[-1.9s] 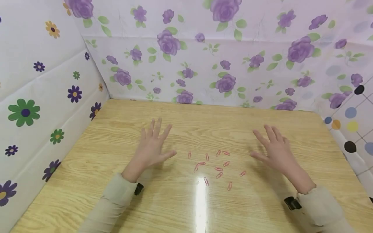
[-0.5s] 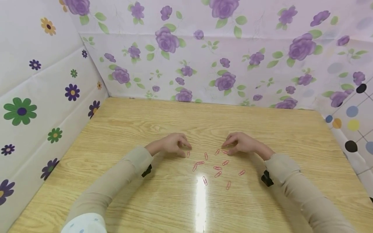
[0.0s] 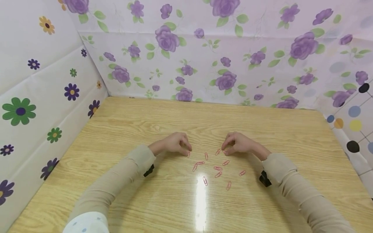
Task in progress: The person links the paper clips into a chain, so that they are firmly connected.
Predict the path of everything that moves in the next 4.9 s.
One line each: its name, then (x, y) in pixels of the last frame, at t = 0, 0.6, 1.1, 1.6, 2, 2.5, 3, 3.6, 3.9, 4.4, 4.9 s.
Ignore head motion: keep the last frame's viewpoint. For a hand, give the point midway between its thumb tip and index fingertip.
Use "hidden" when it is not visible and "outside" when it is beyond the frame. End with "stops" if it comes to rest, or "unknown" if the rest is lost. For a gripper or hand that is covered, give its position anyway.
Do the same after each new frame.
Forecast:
pink paper clip: (189, 154) (189, 154) (189, 154) (188, 153) (189, 150) (194, 144) (198, 139) (203, 136) (208, 136) (214, 138) (215, 138)
pink paper clip: (225, 152) (224, 153) (222, 148) (227, 148) (230, 149) (230, 149) (229, 147) (226, 144) (223, 142) (220, 140) (218, 140)
left hand: (188, 152) (186, 153) (185, 154) (184, 151) (186, 148) (192, 142) (195, 140) (200, 136) (203, 135) (209, 137) (212, 138)
right hand: (220, 151) (221, 152) (220, 148) (222, 147) (225, 146) (226, 148) (226, 148) (225, 144) (222, 142) (219, 141) (217, 141)

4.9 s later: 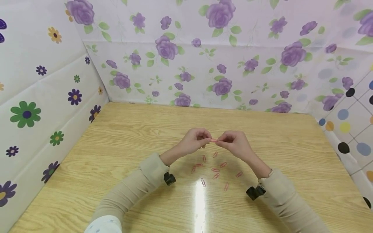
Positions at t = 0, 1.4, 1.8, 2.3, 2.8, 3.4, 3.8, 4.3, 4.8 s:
right hand: (214, 142) (215, 142) (215, 142) (217, 146) (229, 155) (234, 166) (234, 170) stops

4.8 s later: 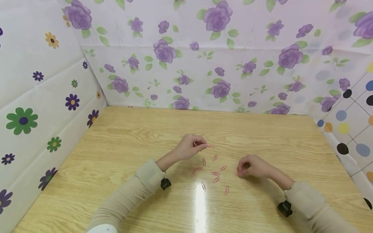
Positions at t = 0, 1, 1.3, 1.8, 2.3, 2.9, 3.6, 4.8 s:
pink paper clip: (238, 174) (231, 158) (228, 155) (224, 149) (222, 146) (219, 145) (217, 145) (216, 148)
right hand: (236, 173) (228, 157) (226, 153) (222, 148) (222, 145) (218, 143) (217, 144) (216, 146)

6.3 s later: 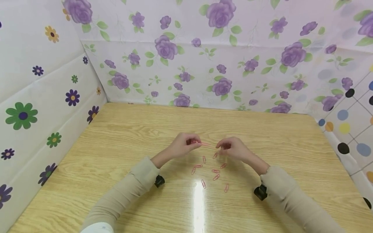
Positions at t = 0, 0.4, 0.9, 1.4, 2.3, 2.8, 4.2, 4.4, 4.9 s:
pink paper clip: (207, 146) (203, 143) (200, 141) (201, 140) (200, 142) (199, 139) (199, 137) stops
pink paper clip: (216, 155) (216, 155) (215, 155) (215, 156) (215, 150) (218, 148) (209, 139) (206, 139) (205, 137)
left hand: (199, 144) (196, 142) (194, 140) (195, 140) (195, 142) (194, 139) (194, 136) (195, 136) (197, 136)
right hand: (214, 149) (212, 151) (211, 155) (212, 156) (211, 150) (215, 148) (209, 139) (207, 139) (205, 138)

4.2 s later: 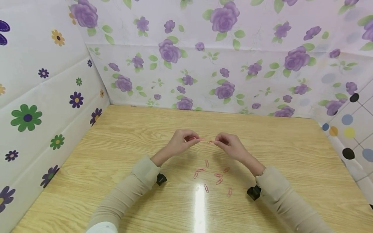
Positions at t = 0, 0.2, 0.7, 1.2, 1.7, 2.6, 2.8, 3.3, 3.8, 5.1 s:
pink paper clip: (212, 142) (209, 142) (208, 140) (211, 140) (206, 142) (205, 145) stops
left hand: (197, 139) (198, 139) (201, 139) (199, 139) (196, 140) (200, 146) stops
right hand: (212, 142) (210, 142) (208, 141) (212, 141) (208, 142) (205, 145) (206, 146) (212, 147) (219, 153) (224, 170)

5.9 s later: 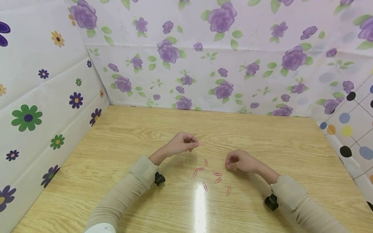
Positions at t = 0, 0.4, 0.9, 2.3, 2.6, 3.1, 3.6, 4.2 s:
pink paper clip: (226, 166) (226, 163) (225, 162) (222, 162) (220, 157) (217, 149) (215, 146) (212, 146)
right hand: (223, 165) (222, 163) (223, 161) (220, 160) (219, 156) (217, 149) (216, 146) (212, 147)

